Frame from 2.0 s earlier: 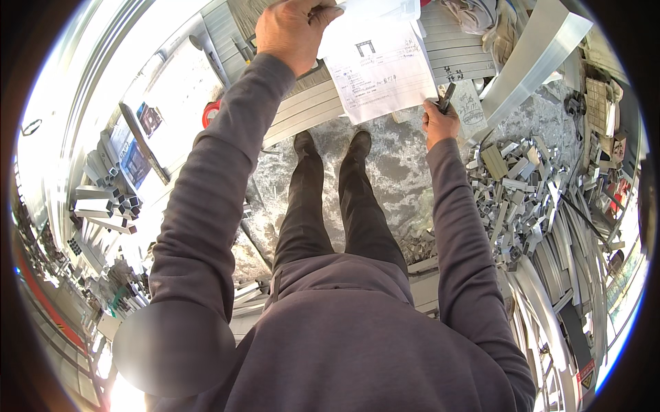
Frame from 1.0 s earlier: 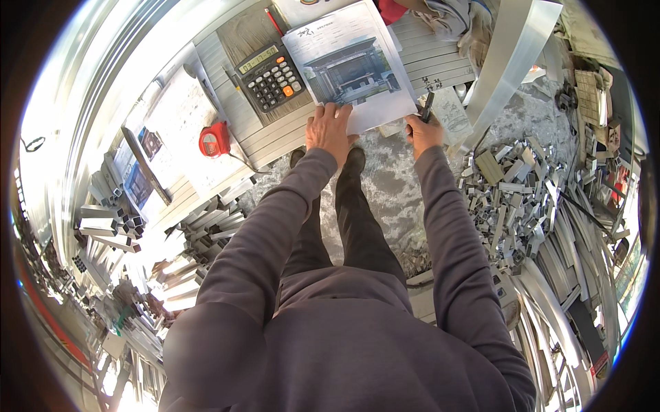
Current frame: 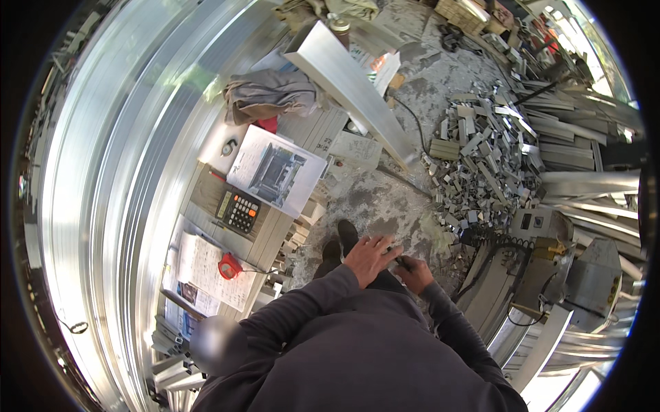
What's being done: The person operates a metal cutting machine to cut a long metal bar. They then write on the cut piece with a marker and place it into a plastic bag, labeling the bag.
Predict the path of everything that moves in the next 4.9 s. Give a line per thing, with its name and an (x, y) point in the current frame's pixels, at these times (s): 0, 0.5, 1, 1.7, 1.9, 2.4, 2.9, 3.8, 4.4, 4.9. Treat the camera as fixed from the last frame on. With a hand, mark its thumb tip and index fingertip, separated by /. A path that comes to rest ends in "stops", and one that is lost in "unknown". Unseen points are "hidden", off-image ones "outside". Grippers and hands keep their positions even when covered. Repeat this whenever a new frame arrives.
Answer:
black marker pen: (403, 264) (450, 331) (487, 373) (525, 409) (537, 391) (564, 349) (565, 340) (563, 345) stops
black marker cap: hidden (438, 323) (485, 369) hidden hidden hidden hidden hidden hidden hidden
left hand: (386, 261)/(391, 248) (435, 331)/(433, 320) (483, 372)/(482, 366) (552, 334)/(544, 332) (577, 308)/(575, 310) (573, 307)/(571, 309) stops
right hand: (399, 269)/(400, 261) (446, 330)/(442, 326) (489, 374)/(486, 371) (529, 405)/(527, 405) (541, 387)/(539, 387) (566, 343)/(566, 345) (567, 336)/(568, 337) (565, 340)/(565, 342) stops

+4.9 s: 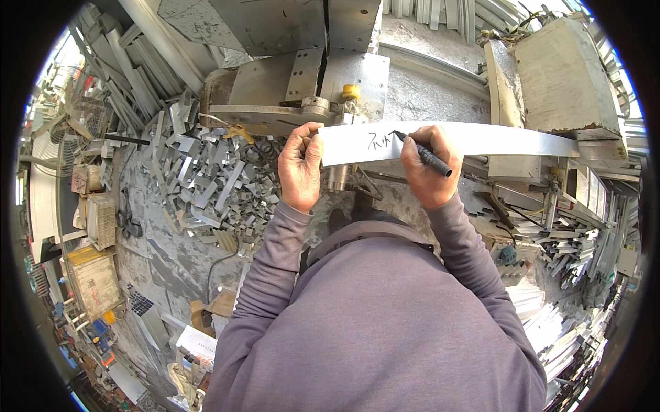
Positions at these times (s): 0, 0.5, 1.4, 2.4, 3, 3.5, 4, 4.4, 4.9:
black marker pen: (424, 153) (425, 157) (427, 158) (428, 160) (438, 155) (445, 159) (452, 153) (455, 155) (458, 152)
right hand: (407, 143)/(414, 144) (407, 144)/(415, 147) (411, 145)/(418, 148) (412, 148)/(419, 152) (424, 143)/(429, 146) (432, 145)/(437, 149) (440, 141)/(444, 145) (440, 142)/(445, 148) (444, 139)/(450, 144)

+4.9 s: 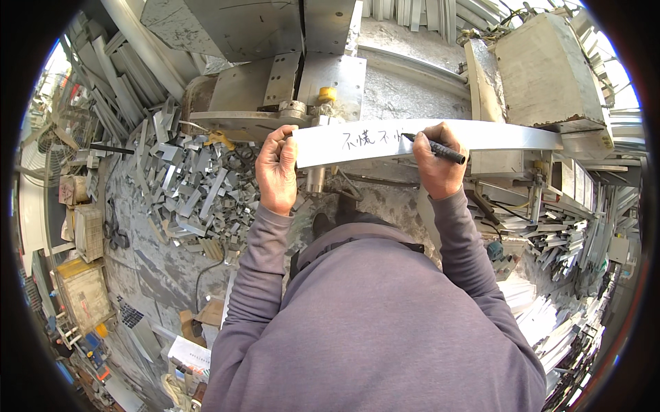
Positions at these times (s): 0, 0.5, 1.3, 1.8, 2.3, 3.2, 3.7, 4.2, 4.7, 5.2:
black marker pen: (434, 148) (454, 147) (442, 148) (454, 148) (453, 149) (453, 152) (458, 151) (463, 143) (464, 146) (466, 148)
right hand: (420, 136)/(425, 140) (439, 134)/(442, 138) (428, 140)/(432, 136) (439, 141)/(444, 136) (438, 141)/(443, 137) (440, 144)/(444, 143) (444, 140)/(448, 141) (451, 133)/(454, 134) (450, 135)/(454, 136) (452, 138)/(456, 140)

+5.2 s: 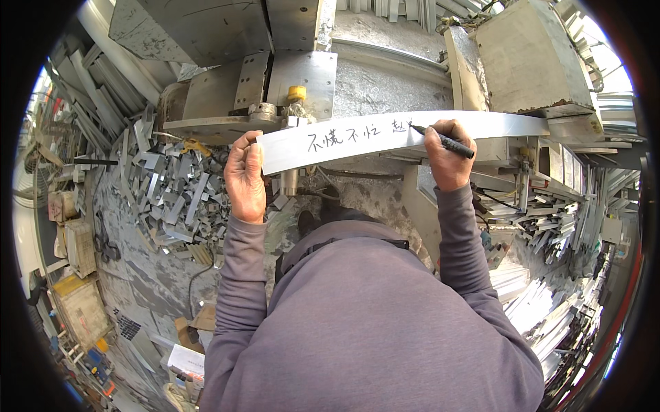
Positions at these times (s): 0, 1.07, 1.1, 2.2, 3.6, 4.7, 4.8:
black marker pen: (443, 141) (450, 137) (450, 136) (474, 196) (486, 134) stops
left hand: (252, 148)/(259, 135) (252, 147)/(258, 135) (252, 147)/(258, 135) (254, 144)/(258, 131) (233, 136)/(242, 133) stops
right hand: (427, 131)/(432, 133) (437, 125)/(440, 130) (435, 125)/(438, 129) (465, 180)/(466, 180) (476, 130)/(477, 129) (480, 127)/(481, 129) (481, 126)/(482, 128)

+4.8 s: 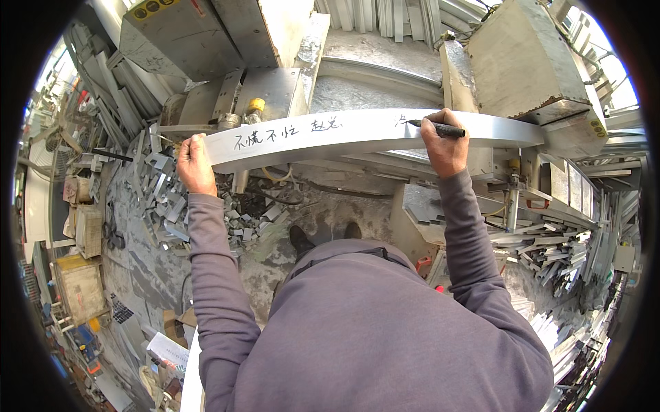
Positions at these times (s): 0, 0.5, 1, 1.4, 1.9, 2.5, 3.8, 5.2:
black marker pen: (436, 128) (435, 131) (445, 126) (446, 130) (447, 131) (453, 131) (460, 141) (443, 187)
right hand: (423, 121)/(426, 125) (425, 124)/(428, 127) (434, 118)/(438, 123) (434, 120)/(439, 126) (437, 121)/(442, 128) (443, 121)/(446, 125) (452, 129)/(453, 133) (435, 174)/(433, 177)

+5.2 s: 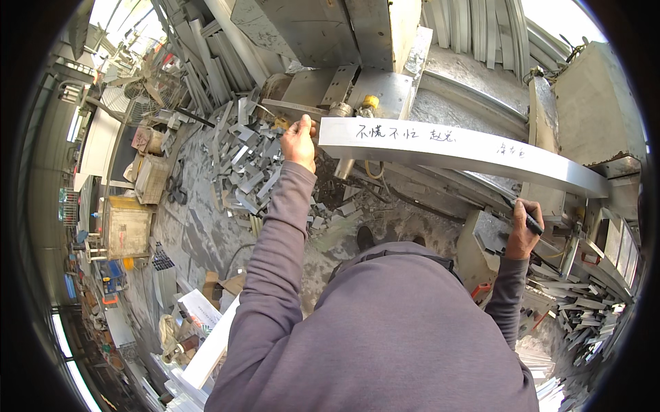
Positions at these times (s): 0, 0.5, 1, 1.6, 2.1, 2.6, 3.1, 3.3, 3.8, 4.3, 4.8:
black marker pen: (524, 216) (500, 222) (481, 231) (483, 224) (449, 222) (440, 227) (422, 243) (425, 237) (484, 287) (516, 317) (515, 296)
black marker cap: hidden hidden hidden (344, 217) (401, 221) (409, 232) hidden hidden hidden hidden hidden
left hand: (306, 113)/(312, 122) (318, 134)/(322, 137) (310, 131)/(318, 138) (364, 214)/(356, 186) (416, 234)/(418, 188) (415, 237)/(420, 215) (424, 220)/(431, 209) (427, 221)/(442, 206) (459, 247)/(489, 231) (487, 251)/(493, 243) (488, 267)/(488, 263)
right hand: (520, 203)/(518, 205) (495, 210)/(494, 213) (474, 221)/(476, 223) (471, 218)/(473, 216) (429, 218)/(433, 219) (426, 231)/(426, 229) (418, 248)/(427, 240) (415, 246)/(423, 245) (435, 254)/(428, 245) (512, 314)/(518, 310) (531, 312)/(533, 303)

